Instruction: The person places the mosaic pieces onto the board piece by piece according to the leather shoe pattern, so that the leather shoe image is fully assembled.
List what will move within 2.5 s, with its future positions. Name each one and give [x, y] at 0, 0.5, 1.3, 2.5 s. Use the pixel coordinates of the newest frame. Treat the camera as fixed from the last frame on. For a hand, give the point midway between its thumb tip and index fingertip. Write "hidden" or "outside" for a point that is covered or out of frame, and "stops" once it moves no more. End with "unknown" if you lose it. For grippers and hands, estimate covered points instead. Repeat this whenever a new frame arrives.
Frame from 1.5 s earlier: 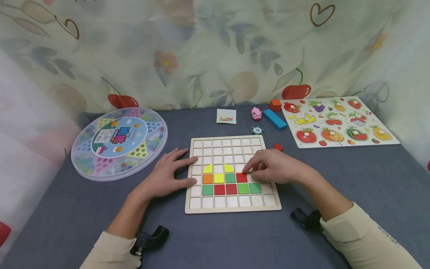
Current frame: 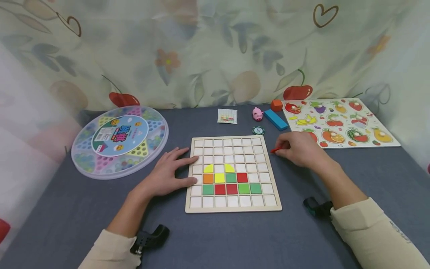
red trapezoid mosaic tile: [276, 150] [257, 169] [253, 177] hidden
right hand: [272, 153] [253, 163] [251, 175] unknown

